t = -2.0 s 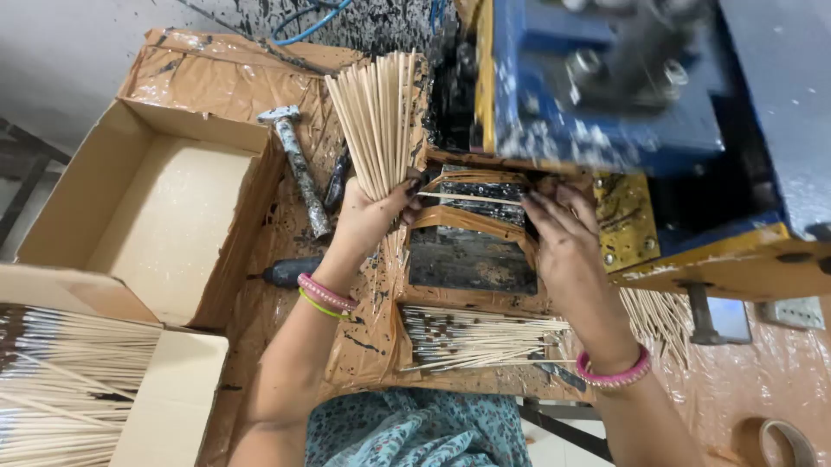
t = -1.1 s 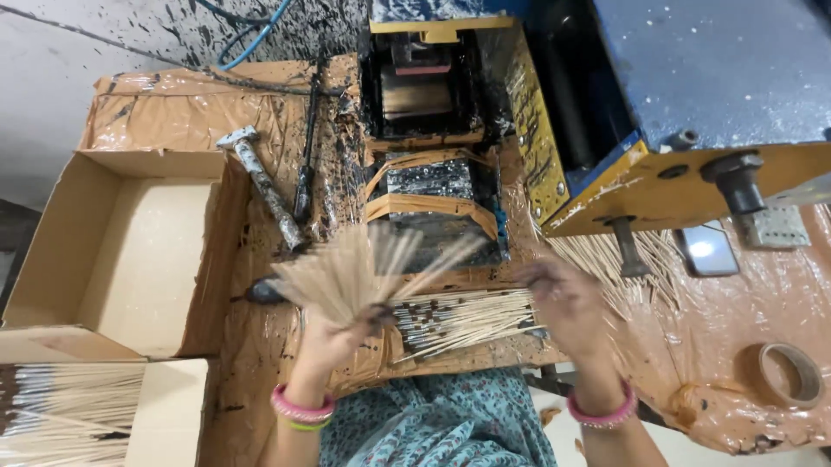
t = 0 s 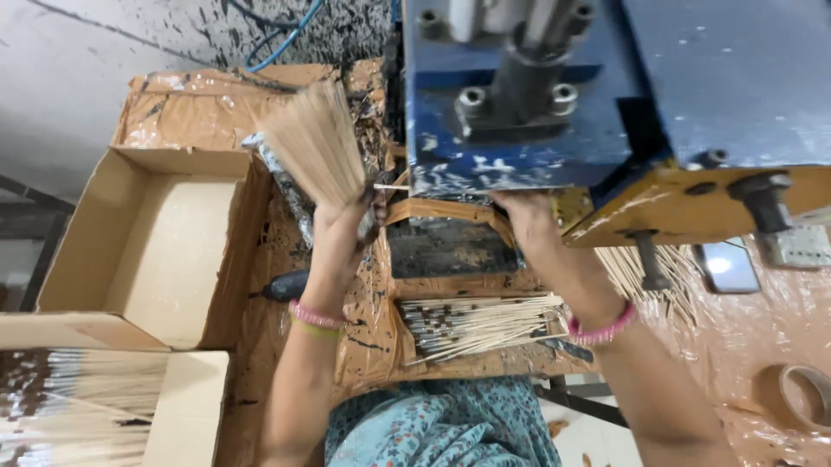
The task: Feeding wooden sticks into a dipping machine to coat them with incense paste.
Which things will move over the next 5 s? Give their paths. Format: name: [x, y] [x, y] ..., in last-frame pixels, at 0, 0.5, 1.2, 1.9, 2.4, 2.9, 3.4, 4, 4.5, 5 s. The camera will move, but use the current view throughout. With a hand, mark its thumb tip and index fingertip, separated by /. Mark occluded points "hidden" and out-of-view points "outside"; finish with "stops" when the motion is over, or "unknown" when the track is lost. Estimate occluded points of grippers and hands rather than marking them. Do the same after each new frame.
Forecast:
bundle of wooden sticks: [322, 156] [413, 293] [344, 154] [293, 271] [312, 157] [337, 157] [275, 261] [311, 155] [340, 143] [314, 261]
thin wooden stick: hidden [478, 305] [432, 201] hidden hidden hidden hidden hidden hidden hidden
left hand: [365, 198]/[364, 181] [406, 323]/[413, 299] [382, 191]/[391, 184] [328, 300]/[330, 290] [355, 201]/[359, 196] [380, 194]/[384, 187] [323, 284]/[322, 271] [358, 197]/[363, 191] [377, 193]/[382, 180] [360, 290]/[367, 283]
right hand: [538, 243]/[532, 236] [518, 319]/[507, 277] [518, 226]/[504, 203] [626, 280]/[638, 279] [498, 220]/[472, 209] [516, 225]/[513, 229] [628, 272]/[631, 267] [493, 212]/[469, 200] [507, 204]/[504, 197] [613, 278]/[624, 262]

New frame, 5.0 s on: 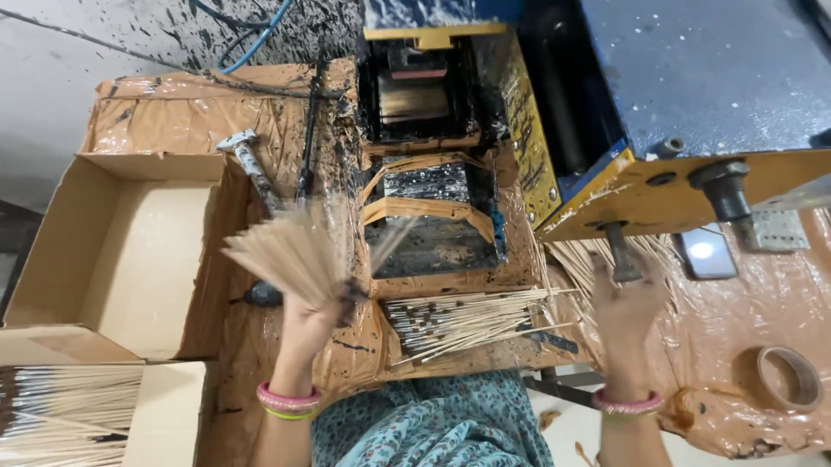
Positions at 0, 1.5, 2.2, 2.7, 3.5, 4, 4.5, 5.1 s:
bundle of wooden sticks: [296, 259] [281, 261] [314, 136] [289, 171] [297, 153] [309, 146] [281, 312] [274, 157]
thin wooden stick: hidden hidden hidden hidden [403, 207] [390, 188] hidden hidden
left hand: [346, 286]/[352, 278] [330, 284]/[339, 282] [353, 183]/[361, 169] [337, 204]/[337, 185] [339, 202]/[344, 193] [349, 182]/[355, 172] [318, 327]/[320, 320] [326, 196]/[331, 187]
right hand: [601, 261]/[612, 244] [594, 262]/[600, 245] [490, 197]/[467, 173] [498, 212]/[487, 199] [470, 222]/[450, 213] [485, 208]/[480, 201] [620, 265]/[623, 263] [468, 205]/[441, 193]

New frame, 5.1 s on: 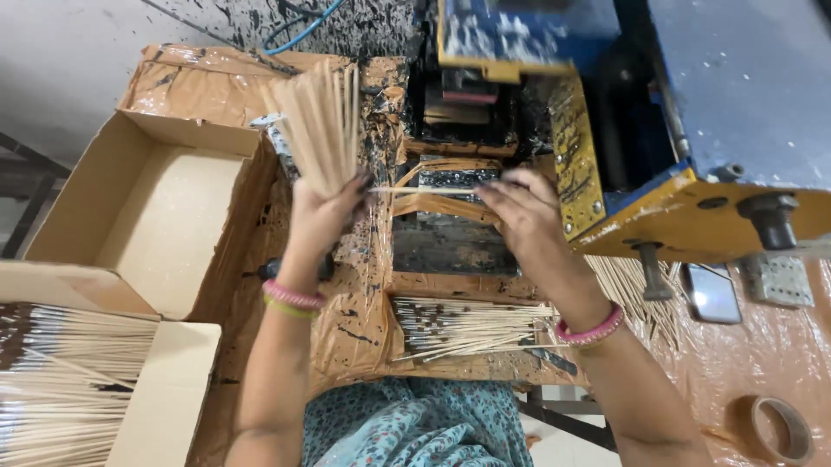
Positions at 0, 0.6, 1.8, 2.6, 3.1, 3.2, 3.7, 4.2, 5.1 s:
bundle of wooden sticks: [322, 137] [344, 137] [359, 127] [299, 281] [343, 141] [350, 125] [354, 125] [422, 274] [353, 127]
thin wooden stick: [423, 191] [445, 183] hidden hidden hidden hidden hidden hidden hidden
thin wooden stick: hidden hidden hidden hidden [438, 198] [442, 182] [449, 179] hidden hidden
left hand: [364, 182]/[370, 175] [383, 175]/[390, 168] [391, 171]/[397, 164] [339, 300]/[337, 288] [382, 189]/[385, 180] [389, 172]/[393, 170] [392, 170]/[399, 164] [418, 320]/[422, 304] [389, 167]/[390, 167]
right hand: [501, 210]/[478, 195] [511, 204]/[504, 205] [517, 209]/[501, 183] [602, 294]/[611, 277] [498, 211]/[481, 207] [510, 207]/[485, 181] [516, 193]/[506, 174] [602, 293]/[608, 275] [512, 214]/[505, 203]

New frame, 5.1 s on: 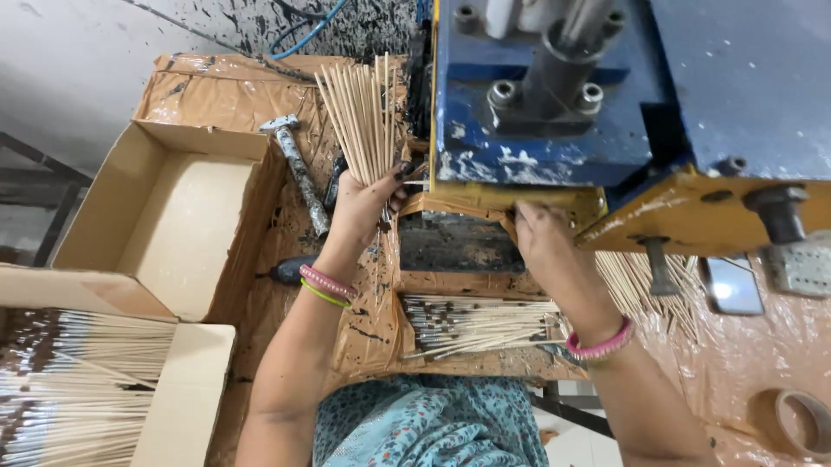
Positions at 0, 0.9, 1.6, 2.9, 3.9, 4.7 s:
bundle of wooden sticks: [364, 130] [382, 190] [358, 133] [359, 135] [399, 261] [340, 147]
thin wooden stick: hidden [473, 254] [446, 186] hidden hidden hidden
thin wooden stick: hidden hidden hidden hidden [457, 279] [441, 184]
left hand: [399, 169]/[401, 169] [390, 247]/[395, 236] [393, 170]/[396, 172] [390, 174]/[398, 171] [398, 295]/[402, 286] [378, 185]/[383, 191]
right hand: [523, 214]/[516, 203] [531, 265]/[528, 252] [508, 206]/[503, 193] [513, 218]/[502, 199] [500, 277]/[493, 266] [506, 201]/[494, 189]

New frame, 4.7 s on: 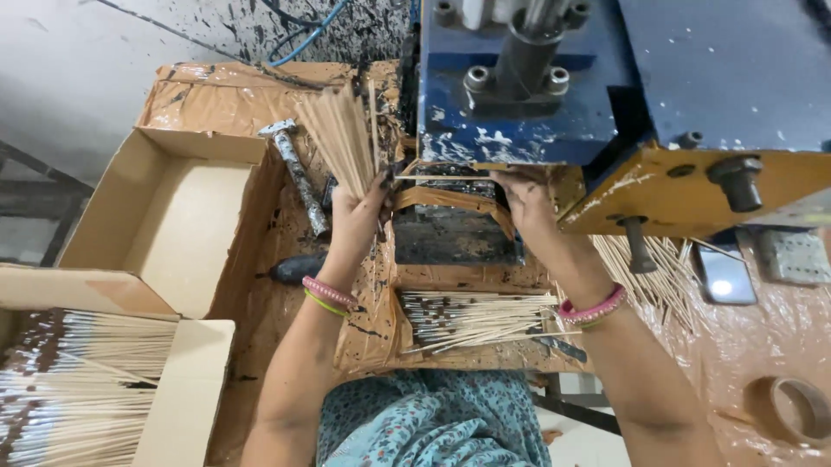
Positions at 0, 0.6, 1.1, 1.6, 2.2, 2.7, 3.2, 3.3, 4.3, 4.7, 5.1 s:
bundle of wooden sticks: [345, 145] [420, 288] [352, 120] [339, 143] [426, 271] [370, 120] [348, 174] [361, 264] [363, 119] [320, 140] [301, 249]
thin wooden stick: hidden [473, 288] [446, 175] [445, 180] hidden hidden hidden hidden hidden hidden hidden
thin wooden stick: hidden hidden hidden hidden [475, 283] [451, 174] [449, 189] [501, 208] hidden hidden hidden
left hand: [384, 181]/[389, 187] [405, 308]/[409, 301] [383, 152]/[388, 160] [377, 173]/[382, 180] [416, 296]/[423, 280] [396, 161]/[403, 160] [383, 204]/[387, 207] [366, 281]/[367, 267] [391, 154]/[394, 152] [363, 172]/[365, 175] [347, 275]/[352, 270]
right hand: [513, 193]/[500, 181] [528, 287]/[516, 255] [508, 195]/[489, 170] [520, 205]/[510, 185] [502, 291]/[495, 263] [517, 187]/[495, 168] [531, 208]/[521, 198] [578, 251]/[574, 238] [506, 199]/[489, 173] [516, 185]/[495, 180] [607, 278]/[609, 258]

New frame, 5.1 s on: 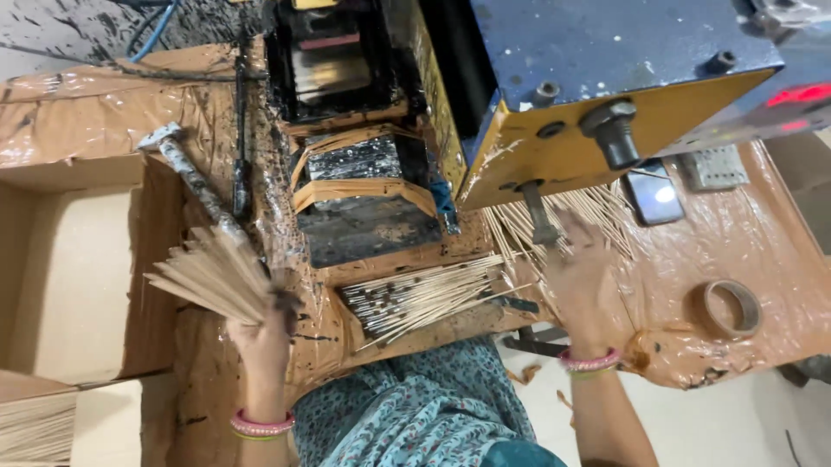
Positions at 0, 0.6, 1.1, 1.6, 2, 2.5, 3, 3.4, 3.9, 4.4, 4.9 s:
bundle of wooden sticks: [221, 279] [248, 122] [240, 155] [338, 292] [210, 130] [244, 124] [201, 279] [241, 184] [247, 129] [269, 297] [321, 231]
thin wooden stick: hidden hidden hidden hidden [329, 172] [357, 162] hidden hidden hidden hidden hidden
thin wooden stick: hidden hidden hidden hidden hidden hidden hidden [358, 216] [333, 171] hidden hidden
left hand: [282, 294]/[287, 287] [293, 166]/[299, 166] [289, 189]/[297, 190] [333, 324]/[336, 320] [259, 174]/[265, 168] [297, 162]/[301, 161] [266, 290]/[271, 291] [280, 224]/[284, 211] [297, 166]/[306, 160] [293, 320]/[295, 303] [322, 267]/[329, 267]
right hand: [548, 238]/[546, 218] [424, 169]/[394, 155] [434, 168]/[420, 161] [471, 268]/[459, 235] [406, 167]/[381, 159] [433, 172]/[430, 163] [544, 235]/[542, 219] [422, 212]/[410, 199] [443, 182]/[431, 180] [534, 214]/[534, 210] [451, 233]/[436, 221]

